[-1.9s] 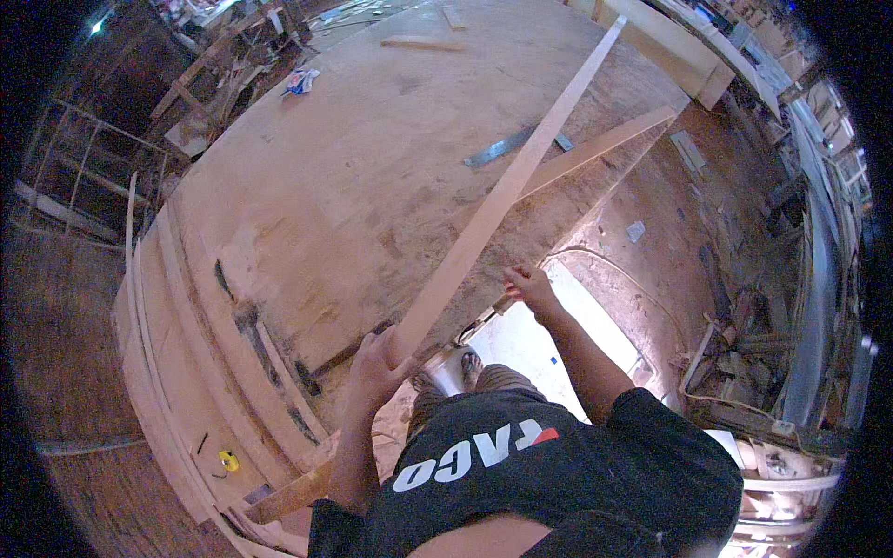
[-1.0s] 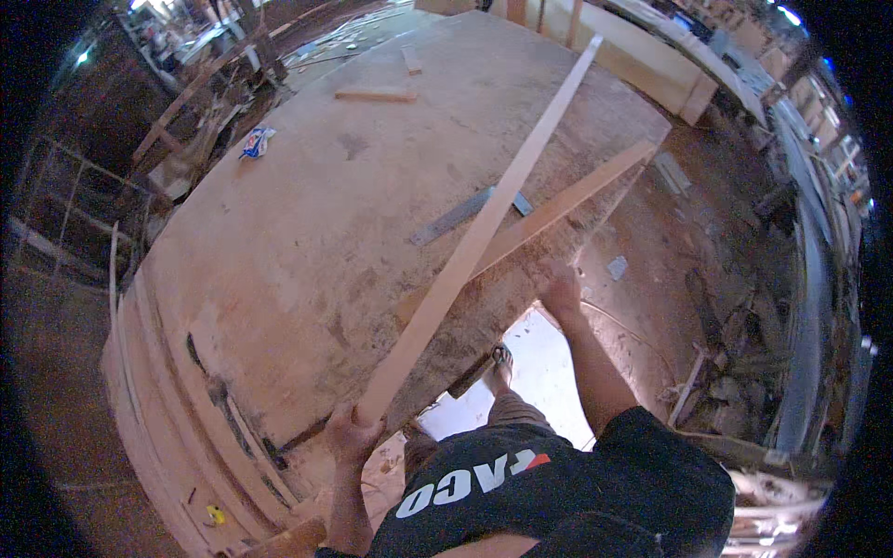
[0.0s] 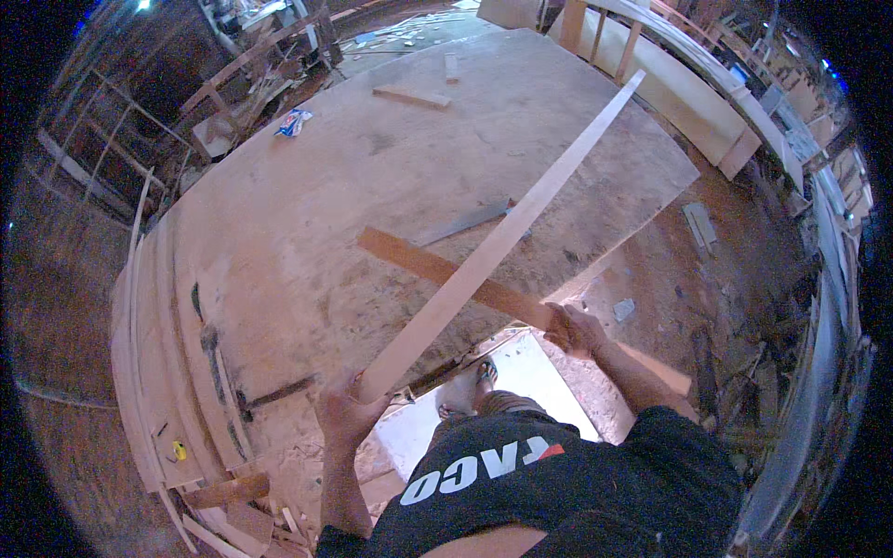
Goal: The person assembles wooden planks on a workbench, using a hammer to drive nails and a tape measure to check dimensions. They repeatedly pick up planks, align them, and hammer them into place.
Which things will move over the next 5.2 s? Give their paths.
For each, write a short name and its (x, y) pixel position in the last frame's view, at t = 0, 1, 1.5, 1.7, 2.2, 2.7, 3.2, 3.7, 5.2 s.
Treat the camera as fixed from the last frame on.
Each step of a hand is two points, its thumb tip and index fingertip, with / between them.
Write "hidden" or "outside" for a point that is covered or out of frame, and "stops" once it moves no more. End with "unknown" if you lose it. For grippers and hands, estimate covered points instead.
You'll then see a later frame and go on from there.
long pale wooden strip: (522, 219) (491, 156) (539, 130) (558, 130) (538, 94) (576, 142) stops
medium-length brown wooden slat: (527, 308) (652, 235) (638, 206) stops
left hand: (390, 395)/(367, 373) (466, 390)/(433, 381) (602, 280)/(577, 266) (593, 282)/(577, 270) (414, 231)/(392, 231) (413, 214)/(387, 211) (417, 204)/(388, 202) (418, 200)/(388, 205) (497, 517)/(501, 516)
right hand: (550, 337)/(555, 306) (635, 240)/(653, 230) (574, 217)/(578, 197) (592, 225)/(598, 204) (610, 196)/(618, 181) (468, 97)/(469, 86) (449, 85)/(443, 80) (435, 118)/(431, 112) (451, 453)/(432, 446)

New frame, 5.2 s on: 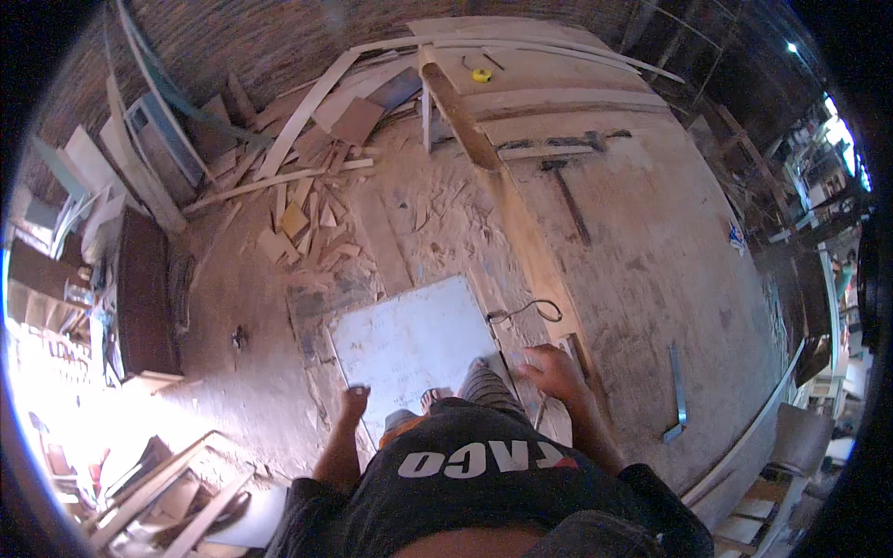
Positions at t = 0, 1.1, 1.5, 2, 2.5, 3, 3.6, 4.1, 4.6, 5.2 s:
large wooden T-shaped guide: (537, 102) (526, 114) (547, 119) (548, 119) (561, 183) (587, 263) (650, 376) (689, 461) (677, 484) (653, 462)
left hand: (366, 389)/(364, 392) (389, 115)/(393, 127) (420, 88)/(425, 101) (416, 76)/(417, 84) (411, 120)/(415, 131) (442, 150)/(449, 164) (540, 285)/(549, 285) (595, 510)/(612, 496) (557, 520)/(559, 506) (548, 402)/(531, 398)
right hand: (521, 366)/(525, 348) (463, 186)/(482, 187) (449, 172)/(479, 166) (462, 191)/(497, 180) (442, 302)/(491, 288) (398, 351)/(453, 351) (455, 450)/(496, 460) (553, 493)/(588, 503) outside (512, 536)/(516, 537)

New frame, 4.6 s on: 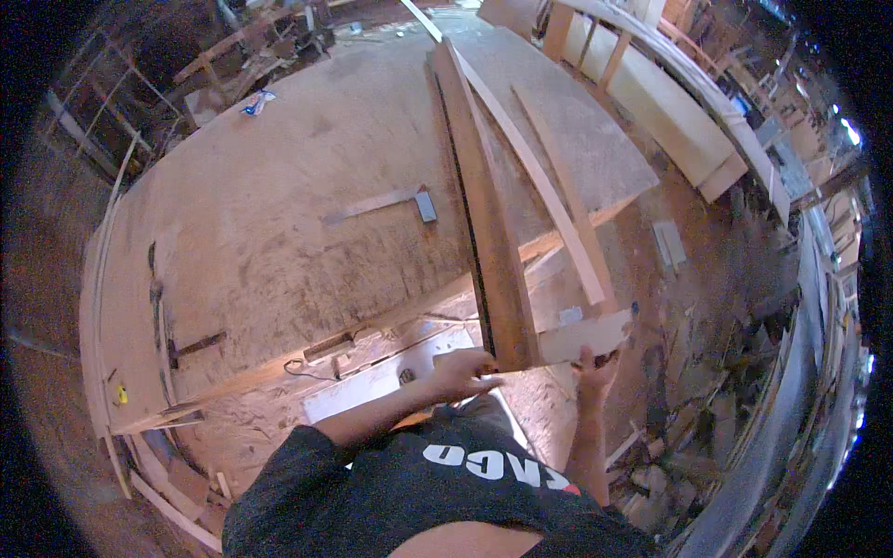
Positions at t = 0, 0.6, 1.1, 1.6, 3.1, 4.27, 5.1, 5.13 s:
large wooden T-shaped guide: (486, 209) (477, 214) (470, 211) (434, 192) (412, 144) stops
metal try square: (388, 199) (388, 199) (388, 199) (388, 199) (362, 187) (554, 139) (348, 255) (348, 255)
left hand: (502, 384)/(490, 372) (384, 364)/(385, 375) (389, 369)/(384, 370) (390, 329)/(396, 338) (447, 442)/(437, 442) (411, 401)/(399, 380) (414, 414)/(406, 421) (420, 422)/(408, 426)
right hand: (581, 346)/(597, 333) (550, 380)/(554, 371) (555, 353)/(556, 355) (545, 276)/(546, 284) (390, 204)/(386, 188) (541, 222)/(551, 190) (563, 201)/(570, 176) (563, 202)/(570, 177)

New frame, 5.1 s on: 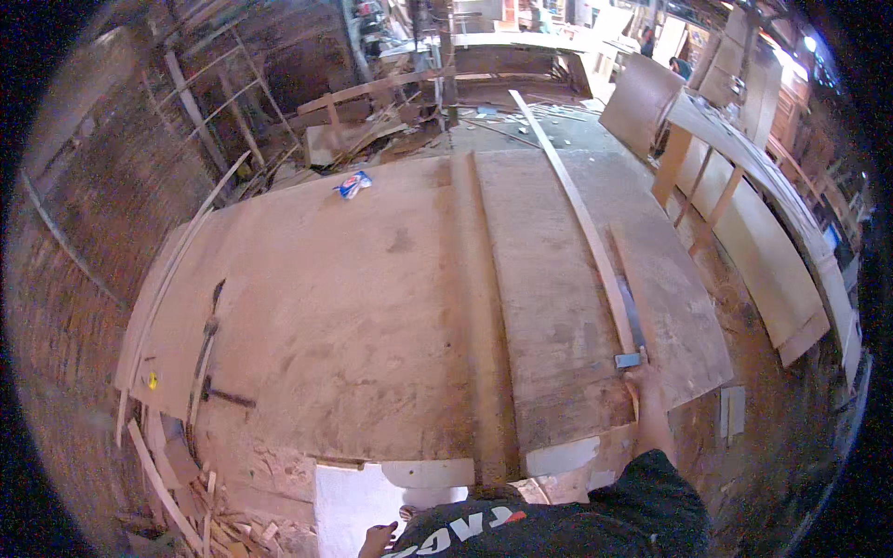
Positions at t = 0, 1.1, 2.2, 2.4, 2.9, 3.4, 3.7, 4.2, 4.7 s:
yellow tape measure: (151, 379) (151, 379) (161, 378) (170, 381) (160, 370) (164, 391) (162, 398) (173, 396) (141, 361)
left hand: (403, 534)/(391, 531) outside (176, 388)/(164, 375) (182, 386)/(172, 373) (170, 374)/(170, 369) (180, 393)/(191, 388) (180, 410)/(194, 402) (193, 406)/(202, 405) (175, 375)/(174, 372)
right hand: (626, 378)/(643, 352) (345, 396)/(342, 387) (238, 401)/(236, 389) (252, 402)/(248, 391) (241, 399)/(241, 393) (176, 385)/(185, 383) (170, 398)/(181, 399) (185, 401)/(193, 400) (269, 361)/(282, 354)

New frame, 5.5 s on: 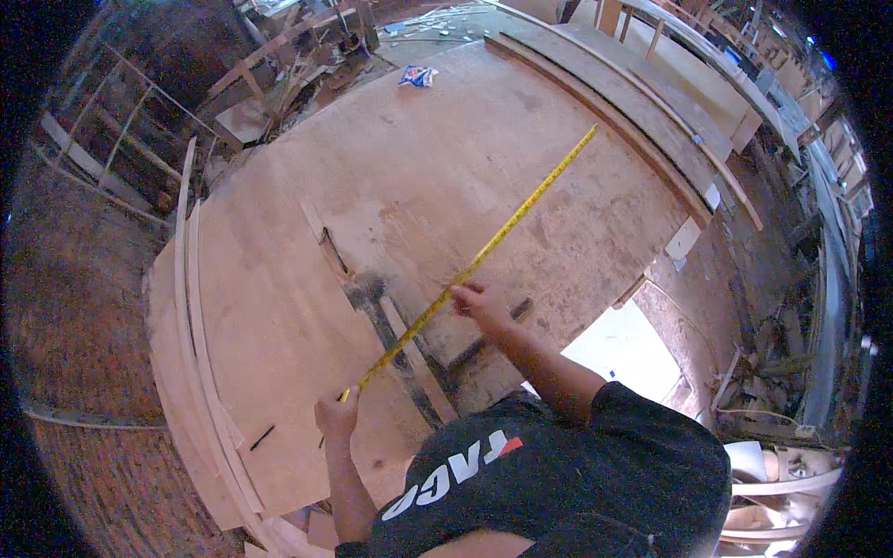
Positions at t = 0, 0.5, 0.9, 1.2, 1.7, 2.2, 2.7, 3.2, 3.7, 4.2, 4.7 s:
yellow tape measure: (343, 398) (314, 335) (312, 312) (314, 310) (311, 312) (316, 345) (336, 390) (313, 385) (323, 314) (331, 296) (331, 292)
left hand: (357, 390)/(345, 395) (328, 326)/(310, 336) (324, 303)/(304, 308) (325, 300)/(305, 307) (324, 303)/(303, 307) (326, 338)/(319, 336) (342, 384)/(340, 392) (324, 380)/(315, 384) (332, 308)/(321, 312) (335, 287)/(311, 285) (338, 283)/(318, 286)
right hand: (453, 288)/(455, 294) (468, 228)/(466, 235) (494, 201)/(493, 206) (498, 196)/(498, 202) (500, 189)/(498, 194) (528, 183)/(527, 187) (618, 320)/(617, 321) (495, 246)/(493, 242) (515, 204)/(514, 209) (503, 194)/(503, 197) (498, 186)/(497, 190)

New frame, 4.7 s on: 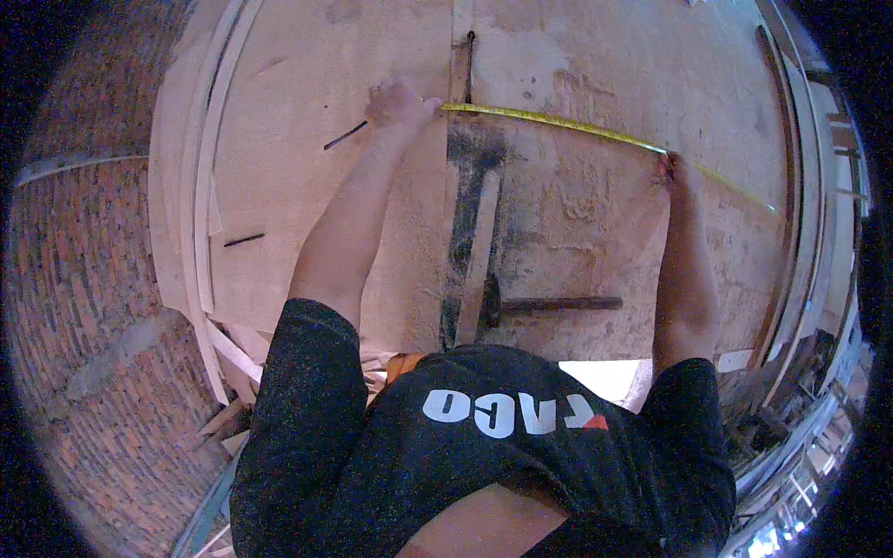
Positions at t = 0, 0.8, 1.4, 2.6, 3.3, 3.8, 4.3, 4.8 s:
large wooden T-shaped guide: (791, 195) (791, 195) (784, 254) (791, 184) stops
yellow tape measure: (419, 103) (374, 183) (472, 229) (400, 227) (434, 108) (430, 102) stops
left hand: (438, 103)/(408, 89) (390, 167)/(378, 177) (491, 199)/(482, 214) (417, 216)/(401, 219) (447, 116)/(427, 107) (446, 108)/(422, 97) (451, 101)/(423, 89) (448, 98)/(424, 86)
right hand: (671, 151)/(667, 153) (708, 353)/(705, 359) (716, 330)/(717, 348) (666, 229)/(664, 214) (658, 167)/(653, 167) (652, 146)/(649, 150) (655, 142)/(653, 145) (652, 133)/(652, 136)

